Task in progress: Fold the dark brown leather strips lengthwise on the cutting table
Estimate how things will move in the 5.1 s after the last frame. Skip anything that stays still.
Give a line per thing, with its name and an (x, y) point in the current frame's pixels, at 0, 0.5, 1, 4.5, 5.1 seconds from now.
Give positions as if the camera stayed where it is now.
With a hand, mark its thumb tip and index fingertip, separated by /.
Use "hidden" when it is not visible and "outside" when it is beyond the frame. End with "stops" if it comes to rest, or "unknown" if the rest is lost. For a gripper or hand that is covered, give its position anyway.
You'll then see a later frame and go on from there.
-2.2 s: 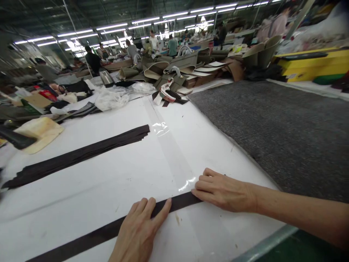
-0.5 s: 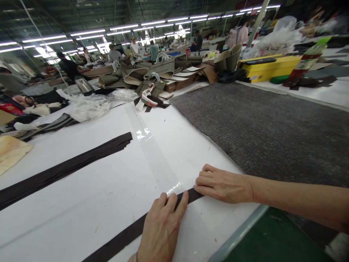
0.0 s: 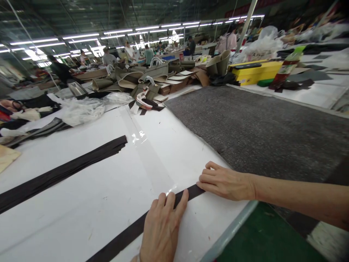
dark brown leather strip: (150, 219) (152, 218) (151, 217) (46, 175) (40, 176)
left hand: (169, 211)/(186, 190) (172, 211)/(188, 190) (173, 212)/(189, 191) outside unknown
right hand: (205, 187)/(200, 188) (210, 185)/(204, 186) (220, 178)/(212, 180) (89, 147)/(93, 150) (93, 151)/(90, 147)

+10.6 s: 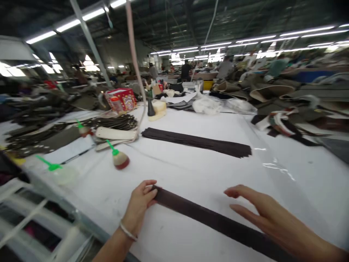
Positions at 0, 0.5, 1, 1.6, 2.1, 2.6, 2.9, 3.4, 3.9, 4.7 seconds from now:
dark brown leather strip: (218, 222) (195, 211) (189, 207) (189, 207) (189, 207) (188, 207) (188, 208) (203, 209) (208, 211) (227, 219)
left hand: (158, 189)/(155, 183) (140, 195)/(141, 184) (140, 207)/(148, 198) (139, 208)/(147, 197) (138, 210)/(146, 197) (136, 210)/(145, 196) (135, 209)/(146, 195) (137, 204)/(148, 192) (142, 201)/(151, 193) (141, 202)/(161, 196)
right hand: (232, 203)/(226, 196) (157, 198)/(152, 193) (156, 194)/(150, 194) (157, 194)/(147, 194) (155, 195)/(146, 196) (154, 200)/(143, 192) (154, 199)/(142, 189) (161, 199)/(156, 201) (161, 201)/(158, 203) (179, 208)/(173, 209)

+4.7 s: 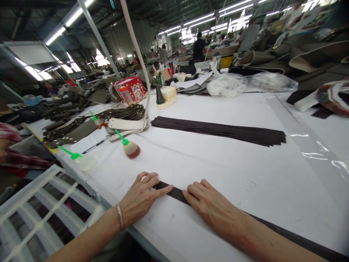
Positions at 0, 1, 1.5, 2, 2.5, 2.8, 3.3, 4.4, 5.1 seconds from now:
dark brown leather strip: (254, 220) (294, 239) (308, 247) (301, 253) (307, 255) (298, 252) (300, 254) (307, 261) (305, 260)
left hand: (154, 191)/(173, 187) (189, 207)/(204, 198) (186, 213)/(211, 201) (184, 214)/(215, 205) (249, 236)/(268, 226) (248, 237)/(265, 227) (244, 237)/(276, 231) outside outside
right hand: (193, 200)/(187, 200) (219, 211)/(215, 214) (243, 223)/(236, 226) (284, 244)/(273, 247) (284, 238)/(276, 241) (304, 251)/(301, 259) outside/(308, 259) outside outside

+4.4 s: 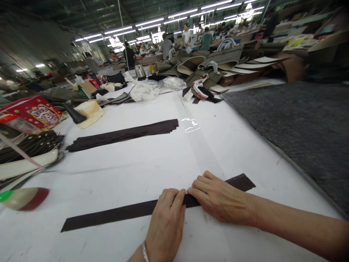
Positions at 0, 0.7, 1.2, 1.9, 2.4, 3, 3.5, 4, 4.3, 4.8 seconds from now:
dark brown leather strip: (166, 205) (164, 205) (161, 204) (168, 205) (178, 202) (187, 202) (194, 202) (196, 203) (188, 204) (184, 205)
left hand: (180, 203)/(189, 190) (182, 206)/(195, 193) (180, 207)/(200, 191) (187, 207)/(208, 196) (196, 203)/(213, 195) (204, 204)/(225, 190) (217, 205)/(237, 189) (217, 207)/(232, 191) (216, 209)/(227, 192) (213, 210)/(223, 193)
right hand: (198, 196)/(194, 197) (210, 192)/(210, 197) (217, 195)/(211, 195) (236, 192)/(230, 193) (245, 192)/(234, 189) (255, 192)/(244, 189) (271, 194)/(256, 190) (271, 191)/(247, 181) (282, 200)/(252, 186) (277, 201)/(247, 186)

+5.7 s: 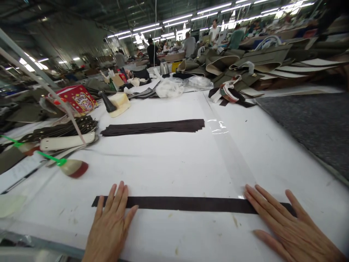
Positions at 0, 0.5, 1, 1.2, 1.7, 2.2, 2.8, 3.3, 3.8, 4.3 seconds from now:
dark brown leather strip: (191, 204) (156, 197) (130, 180) (129, 181) (132, 183) (132, 187) (136, 191) (135, 197) (138, 198) (143, 204)
right hand: (254, 228)/(247, 196) (218, 245)/(218, 205) (211, 242)/(207, 208) (213, 225)/(205, 198) (216, 226)/(206, 201) (217, 225)/(208, 202) (219, 206)/(217, 201) (221, 205)/(222, 217) (225, 209)/(226, 222) (232, 222)/(238, 238)

